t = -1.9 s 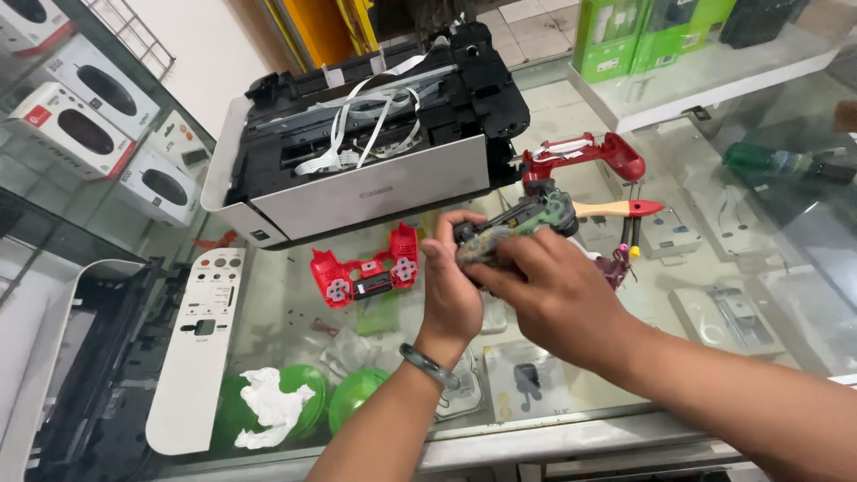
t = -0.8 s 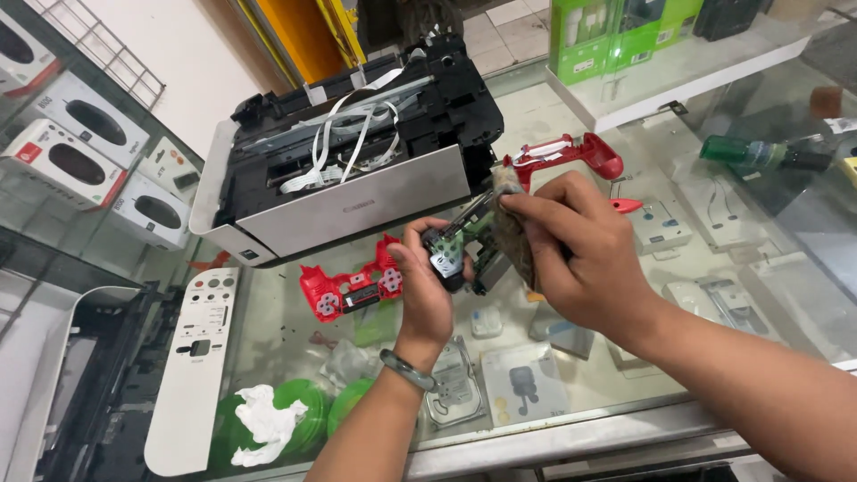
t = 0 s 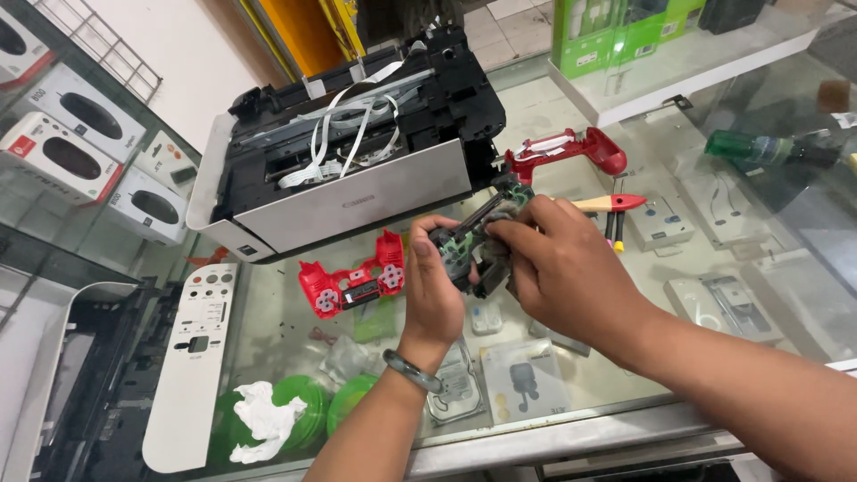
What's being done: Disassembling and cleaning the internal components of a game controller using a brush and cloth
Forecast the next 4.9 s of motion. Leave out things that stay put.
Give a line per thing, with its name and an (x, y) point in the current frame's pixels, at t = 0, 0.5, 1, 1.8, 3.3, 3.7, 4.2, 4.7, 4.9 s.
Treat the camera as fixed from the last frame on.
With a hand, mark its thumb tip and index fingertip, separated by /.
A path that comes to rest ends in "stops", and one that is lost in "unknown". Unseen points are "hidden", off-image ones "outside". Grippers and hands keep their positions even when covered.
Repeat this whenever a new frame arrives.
game controller inner frame with green circuit board: (479, 234) (476, 233) (479, 230) (494, 228) (474, 237) (472, 231) (476, 234) (477, 243) (484, 257)
maroon cleaning cloth: (501, 218) (494, 219) (486, 224) (471, 243) (506, 234) (577, 225) (550, 267) (546, 213) (555, 263)
left hand: (409, 240)/(457, 228) (401, 245)/(450, 227) (401, 250)/(447, 230) (403, 247)/(457, 231) (402, 234)/(448, 228) (390, 230)/(436, 226) (402, 230)/(446, 222) (397, 234)/(448, 227) (406, 240)/(455, 232)
right hand: (518, 246)/(494, 235) (511, 253)/(485, 238) (507, 258)/(471, 243) (493, 279)/(455, 269) (530, 238)/(500, 239) (592, 156)/(564, 145) (541, 197)/(513, 188) (560, 177)/(536, 171) (524, 195)/(508, 187)

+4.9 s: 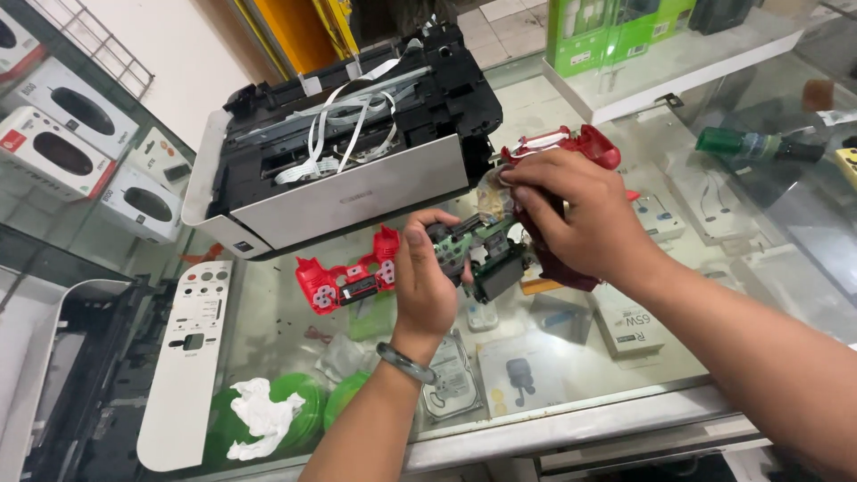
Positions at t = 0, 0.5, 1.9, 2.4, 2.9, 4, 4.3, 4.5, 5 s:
maroon cleaning cloth: (552, 254) (555, 238) (551, 240) (547, 245) (554, 246) (560, 286) (563, 286) (558, 285) (580, 258)
left hand: (405, 232)/(453, 225) (394, 231)/(450, 223) (430, 224)/(454, 213) (428, 223)/(447, 211) (425, 218)/(455, 212) (372, 240)/(423, 223) (370, 239)/(425, 229) (366, 238)/(421, 227) (366, 233)/(418, 226)
right hand: (521, 187)/(505, 180) (539, 167)/(522, 173) (569, 163)/(535, 190) (547, 181)/(533, 191) (546, 175)/(542, 193) (593, 187)/(533, 186) (592, 189)/(539, 184) (587, 193)/(529, 183) (613, 155)/(579, 137)

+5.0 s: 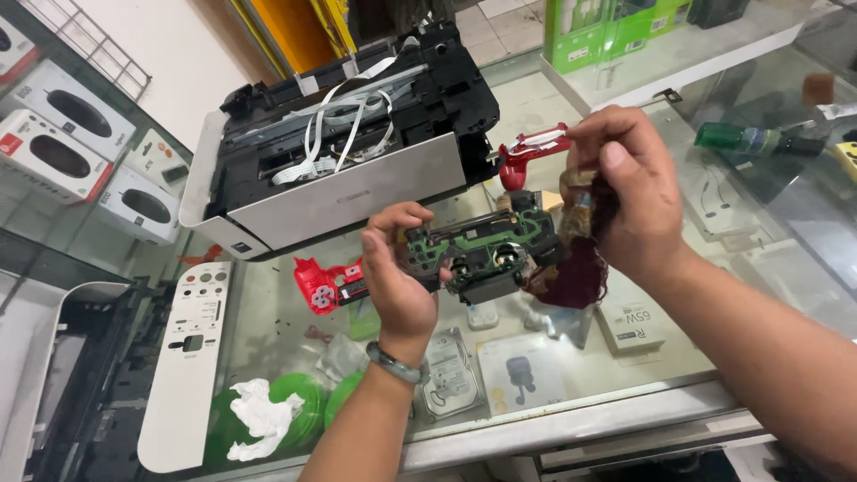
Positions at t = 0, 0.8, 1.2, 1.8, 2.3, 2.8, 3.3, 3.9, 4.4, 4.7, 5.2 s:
game controller inner frame with green circuit board: (482, 249) (491, 252) (491, 261) (469, 231) (468, 239) (471, 236) (470, 236) (466, 229) (468, 222) (466, 227) (450, 222)
maroon cleaning cloth: (576, 257) (570, 281) (568, 284) (552, 239) (531, 281) (532, 289) (526, 297) (531, 263) (520, 287) (530, 283) (487, 260)
left hand: (361, 234)/(413, 227) (415, 209)/(461, 208) (442, 226)/(477, 215) (433, 213)/(445, 208) (439, 213)/(446, 208) (446, 215)/(450, 205) (451, 216)/(456, 207) (428, 216)/(439, 207) (428, 214)/(436, 207) (424, 215)/(435, 207) (411, 219)/(421, 211)
right hand: (608, 153)/(574, 135) (525, 186)/(505, 214) (509, 201)/(492, 221) (553, 171)/(546, 132) (499, 218)/(490, 210) (497, 223)/(484, 218) (487, 236)/(471, 239) (527, 203)/(505, 195) (494, 237)/(476, 241) (511, 215)/(495, 210) (486, 234)/(471, 226)

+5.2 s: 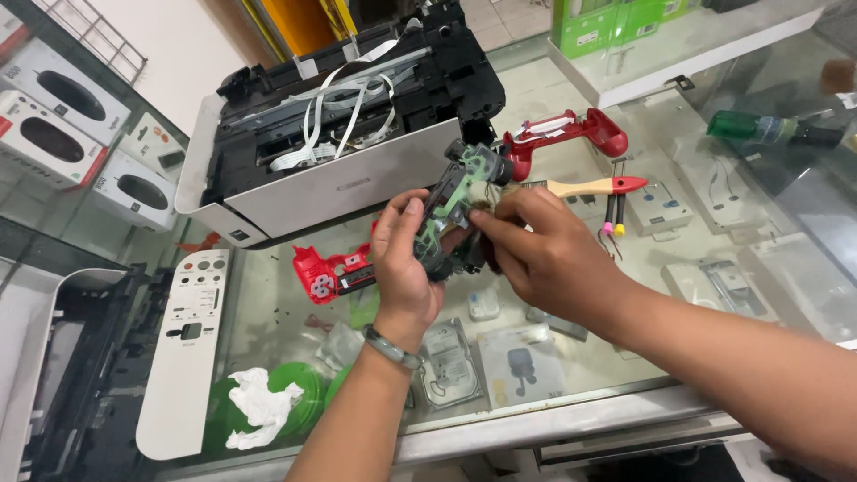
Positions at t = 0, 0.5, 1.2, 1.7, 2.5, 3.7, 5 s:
game controller inner frame with green circuit board: (455, 212) (457, 210) (474, 225) (476, 228) (466, 215) (470, 219) (483, 236)
maroon cleaning cloth: (493, 252) (499, 264) (545, 251) (543, 253) (557, 242) (563, 231) (548, 245)
left hand: (415, 209)/(425, 200) (411, 206)/(421, 197) (434, 215)/(442, 205) (435, 215)/(443, 204) (417, 203)/(435, 199) (427, 205)/(441, 202) (448, 215)/(459, 210)
right hand: (492, 224)/(477, 217) (515, 209)/(502, 201) (515, 188)/(527, 167) (514, 193)/(509, 188) (560, 193)/(555, 162) (587, 166)/(557, 144) (530, 188)/(510, 193)

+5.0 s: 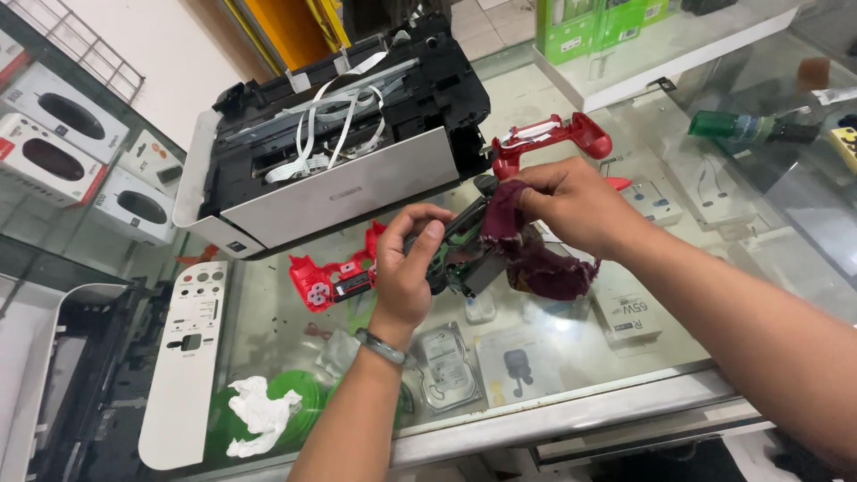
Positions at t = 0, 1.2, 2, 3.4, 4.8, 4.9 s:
game controller inner frame with green circuit board: (469, 241) (462, 243) (462, 243) (464, 259) stops
maroon cleaning cloth: (533, 248) (532, 254) (531, 256) (513, 246) (505, 242) (504, 241)
left hand: (434, 222)/(445, 216) (428, 231)/(439, 225) (428, 229)/(442, 223) (411, 237)/(443, 212) (428, 227)/(460, 211) (431, 231)/(461, 212)
right hand: (514, 193)/(494, 198) (511, 205)/(491, 204) (504, 203)/(492, 202) (506, 205)/(492, 179) (507, 201)/(502, 185) (510, 201)/(505, 186)

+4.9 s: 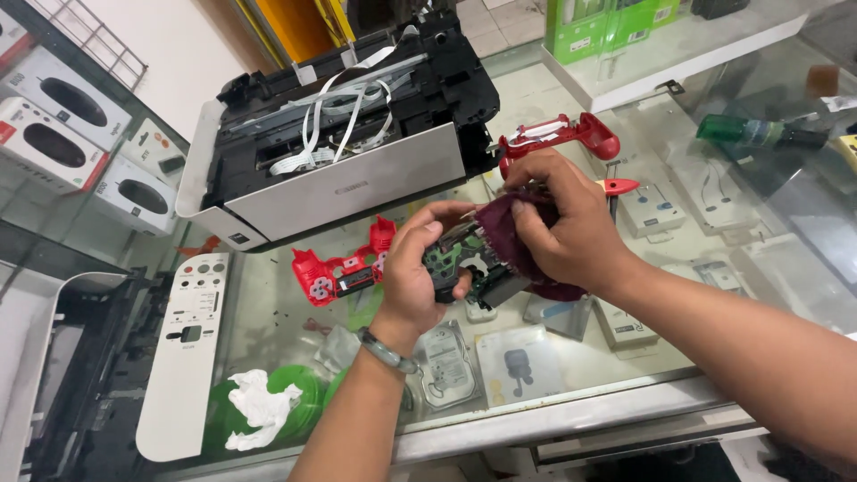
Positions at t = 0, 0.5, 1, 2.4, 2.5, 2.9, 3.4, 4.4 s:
game controller inner frame with green circuit board: (469, 256) (477, 246) (478, 251) (479, 245) (480, 244) (484, 239) stops
maroon cleaning cloth: (513, 238) (525, 234) (533, 235) (531, 235) (531, 235) (533, 232) (532, 231) (549, 224)
left hand: (438, 226)/(469, 208) (407, 218)/(442, 199) (381, 217)/(420, 217) (388, 233)/(435, 203) (397, 230)/(442, 198) (404, 231)/(439, 199) (401, 231)/(438, 202) (408, 220)/(454, 197)
right hand: (519, 199)/(515, 183) (533, 178)/(524, 157) (539, 182)/(518, 173) (560, 171)/(529, 171) (561, 167)/(531, 171) (560, 163)/(533, 168) (560, 160)/(531, 172) (563, 154)/(535, 172)

